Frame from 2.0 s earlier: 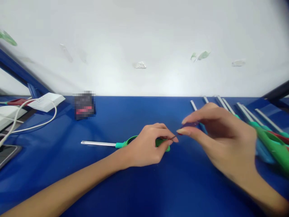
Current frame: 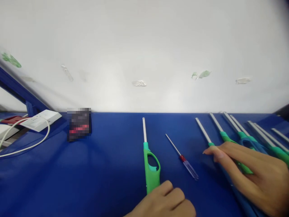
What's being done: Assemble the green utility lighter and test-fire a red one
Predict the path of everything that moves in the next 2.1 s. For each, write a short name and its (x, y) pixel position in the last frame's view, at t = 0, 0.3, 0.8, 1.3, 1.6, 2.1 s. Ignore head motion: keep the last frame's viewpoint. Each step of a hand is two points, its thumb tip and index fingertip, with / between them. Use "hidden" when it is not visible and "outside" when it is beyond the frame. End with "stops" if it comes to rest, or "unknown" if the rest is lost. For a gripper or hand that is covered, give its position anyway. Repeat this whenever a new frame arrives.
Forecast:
green utility lighter: (148, 173) (154, 174) (155, 173) (155, 175) (155, 174) (159, 189)
blue utility lighter: (224, 171) (224, 171) (233, 181) (197, 170) (194, 172) (199, 179)
right hand: (216, 147)/(209, 153) (217, 146)/(211, 151) (210, 141)/(223, 155) (198, 161)/(190, 159) (202, 156)/(191, 157) (191, 176)/(180, 170)

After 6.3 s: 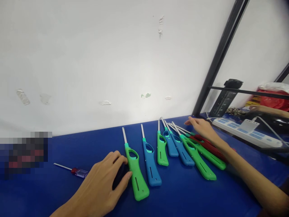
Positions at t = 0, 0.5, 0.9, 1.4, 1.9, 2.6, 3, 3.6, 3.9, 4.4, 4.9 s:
green utility lighter: (135, 167) (143, 166) (144, 158) (144, 159) (144, 147) stops
red utility lighter: hidden (216, 144) (216, 144) (210, 142) (207, 138) (202, 130) (171, 141) (108, 161) (109, 162) (116, 165) (134, 155)
left hand: (127, 169)/(128, 168) (139, 201)/(145, 163) (140, 201)/(153, 169) (138, 199)/(150, 178) (139, 201)/(151, 178) (146, 204)/(155, 168) (143, 190)/(140, 153) (130, 153)/(126, 158) (132, 154)/(124, 154) (137, 159)/(131, 159) (135, 157)/(133, 178)

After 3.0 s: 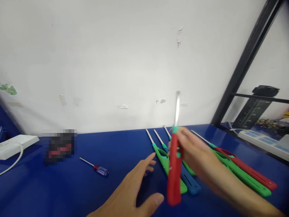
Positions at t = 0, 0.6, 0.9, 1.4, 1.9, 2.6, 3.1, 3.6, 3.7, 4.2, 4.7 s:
red utility lighter: (195, 149) (134, 161) (134, 162) (138, 166) (156, 159) (155, 161) (155, 161) (156, 158) (157, 158) (154, 173) (152, 169)
left hand: (160, 197)/(156, 158) (148, 157)/(142, 161) (149, 158)/(140, 157) (155, 164)/(147, 164) (152, 161)/(149, 183) (155, 171)/(149, 191) (156, 172)/(150, 191) (155, 173)/(150, 192) (155, 173)/(150, 191) (164, 176)/(154, 183) (157, 165)/(152, 174)

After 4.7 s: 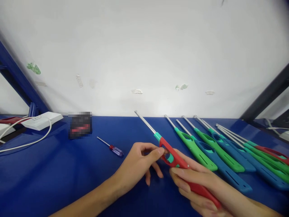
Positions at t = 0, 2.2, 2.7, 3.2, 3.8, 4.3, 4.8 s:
red utility lighter: (173, 157) hidden (171, 159) (175, 160) (170, 161) (169, 157) (168, 153)

